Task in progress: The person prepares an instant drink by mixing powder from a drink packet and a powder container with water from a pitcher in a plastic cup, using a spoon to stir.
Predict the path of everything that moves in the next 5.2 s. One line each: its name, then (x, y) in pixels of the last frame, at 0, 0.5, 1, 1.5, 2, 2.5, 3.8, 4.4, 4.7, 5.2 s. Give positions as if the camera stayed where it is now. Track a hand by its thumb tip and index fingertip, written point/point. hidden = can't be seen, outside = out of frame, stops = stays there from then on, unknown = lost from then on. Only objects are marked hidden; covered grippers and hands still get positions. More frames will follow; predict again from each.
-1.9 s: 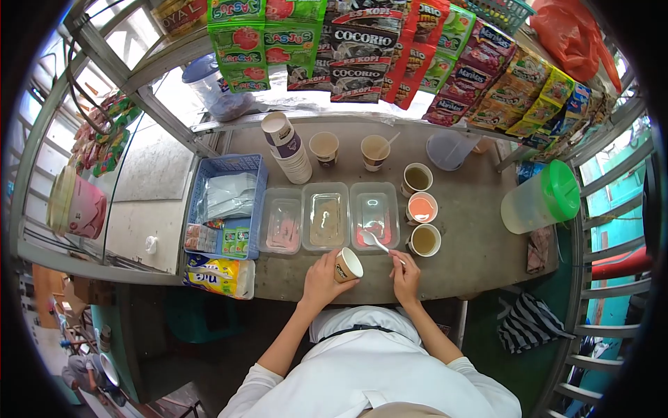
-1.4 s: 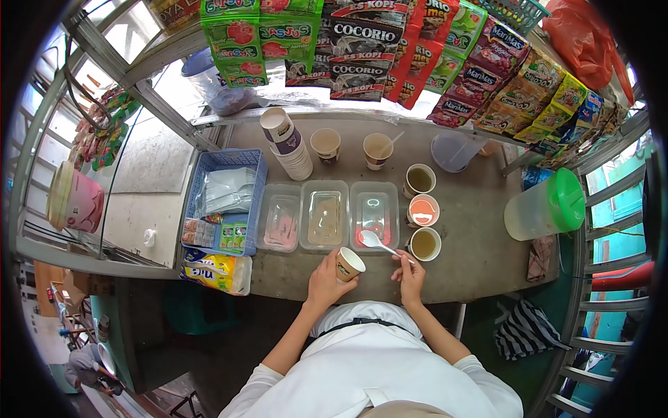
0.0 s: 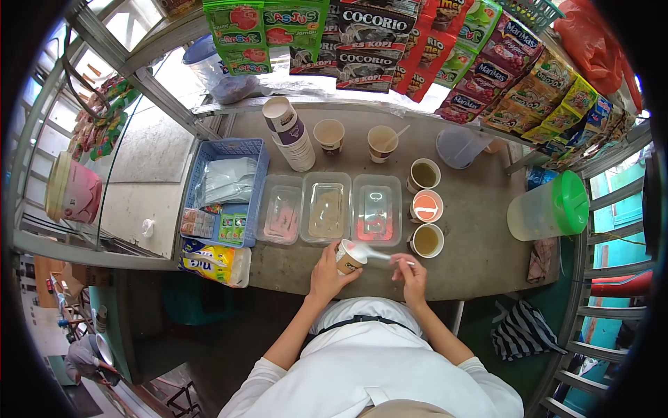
paper cup with white inside: (350, 257) (349, 257) (350, 257) (349, 258) (328, 254) (339, 254) (346, 258) (334, 258) (321, 255) (328, 255)
white plastic spoon: (378, 255) (380, 239) (382, 241) (386, 242) (378, 235) (381, 236) (355, 261) (381, 236) stops
left hand: (360, 270)/(338, 242) (359, 269)/(337, 242) (360, 270)/(337, 242) (358, 274)/(336, 244) (353, 264)/(311, 243) (355, 266)/(324, 240) (360, 272)/(332, 242) (355, 270)/(317, 246) (348, 266)/(306, 250) (348, 266)/(311, 245)
right hand: (402, 260)/(393, 257) (392, 251)/(389, 245) (405, 253)/(396, 249) (403, 256)/(397, 251) (396, 250)/(390, 243) (408, 257)/(398, 253) (377, 278)/(372, 274) (398, 258)/(393, 253) (389, 252)/(387, 244) (386, 249)/(383, 242)

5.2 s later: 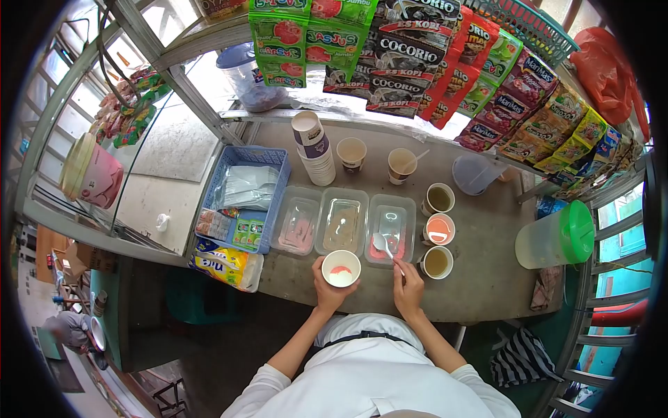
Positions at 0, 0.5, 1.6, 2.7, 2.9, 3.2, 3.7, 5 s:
paper cup with white inside: (341, 269) (349, 272) (355, 278) (383, 291) (407, 301) (466, 298) (495, 288) (509, 275)
white plastic spoon: (389, 253) (390, 254) (360, 282) (393, 295) (421, 306) (477, 298) (505, 286) (517, 281)
left hand: (359, 281)/(326, 257) (364, 284)/(333, 256) (368, 291)/(344, 261) (387, 311)/(381, 271) (411, 321)/(406, 282) (473, 313)/(464, 282) (501, 300)/(489, 273) (507, 294)/(512, 259)
right hand: (397, 267)/(396, 260) (401, 267)/(398, 260) (375, 300)/(369, 289) (402, 307)/(401, 297) (432, 306)/(440, 287) (533, 295)/(539, 276) (594, 246)/(580, 233) (591, 233)/(577, 215)

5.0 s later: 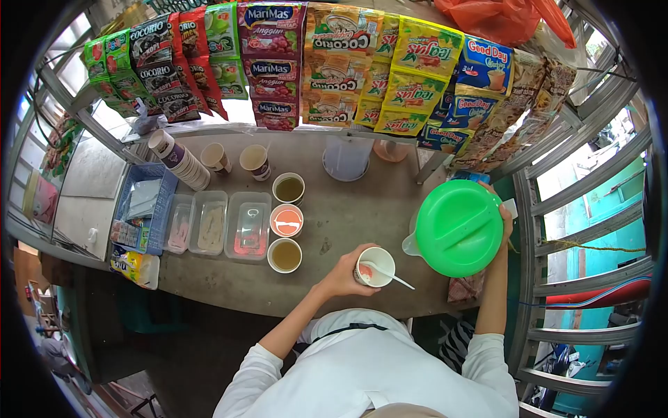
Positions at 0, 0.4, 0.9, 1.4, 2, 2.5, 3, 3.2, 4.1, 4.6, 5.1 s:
paper cup with white inside: (375, 268) (373, 270) (370, 278) (368, 281) (366, 282) (365, 283) (366, 282) (366, 282) (368, 283) (370, 282) hidden
white plastic spoon: (388, 275) (388, 277) (385, 285) (385, 289) (384, 290) (383, 291) (383, 291) (384, 291) (386, 289) (387, 290) hidden
clear pitcher with green lid: (456, 229) (448, 239) (435, 249) (429, 252) stops
left hand: (376, 290)/(378, 248) (376, 292)/(376, 251) (377, 304)/(372, 258) (374, 304)/(369, 261) (373, 303)/(369, 261) (372, 305)/(367, 263) (373, 303)/(367, 262) stops
right hand: (503, 205)/(479, 185) (494, 214)/(467, 192) (480, 225)/(449, 201) (472, 230)/(439, 205) (466, 233)/(434, 206) (465, 232)/(433, 206) unknown

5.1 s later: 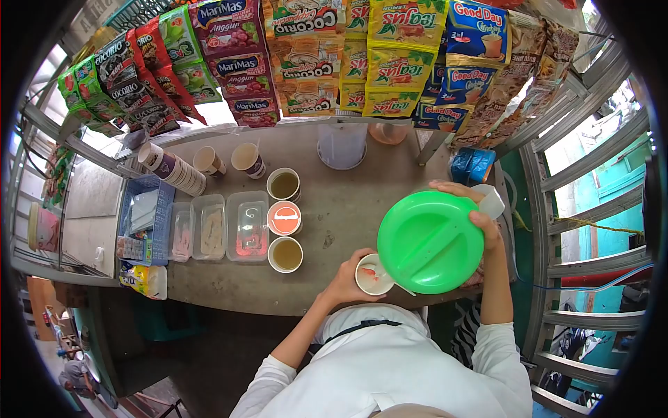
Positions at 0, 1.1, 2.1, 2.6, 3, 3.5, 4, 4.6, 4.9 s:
paper cup with white inside: hidden (368, 267) (361, 284) (346, 293) (343, 283) (342, 274) stops
white plastic spoon: hidden (384, 269) (368, 288) (350, 299) (347, 290) (345, 280) (342, 282) stops
clear pitcher with green lid: (431, 242) (470, 194) stops
right hand: (474, 218)/(438, 189) (523, 168)/(501, 158) (379, 295)/(375, 283) (363, 310)/(359, 304) (360, 301)/(357, 297) (358, 288)/(361, 287) (353, 296)/(353, 290) stops

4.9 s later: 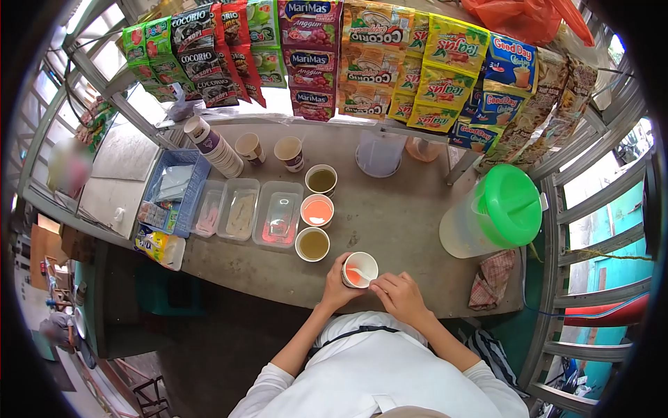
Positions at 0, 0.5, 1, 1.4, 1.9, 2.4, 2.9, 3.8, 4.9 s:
right hand: (373, 289)/(374, 286) (376, 289)/(374, 285) (377, 287)/(375, 284) (376, 287)/(377, 284) (378, 281)/(377, 280) stops

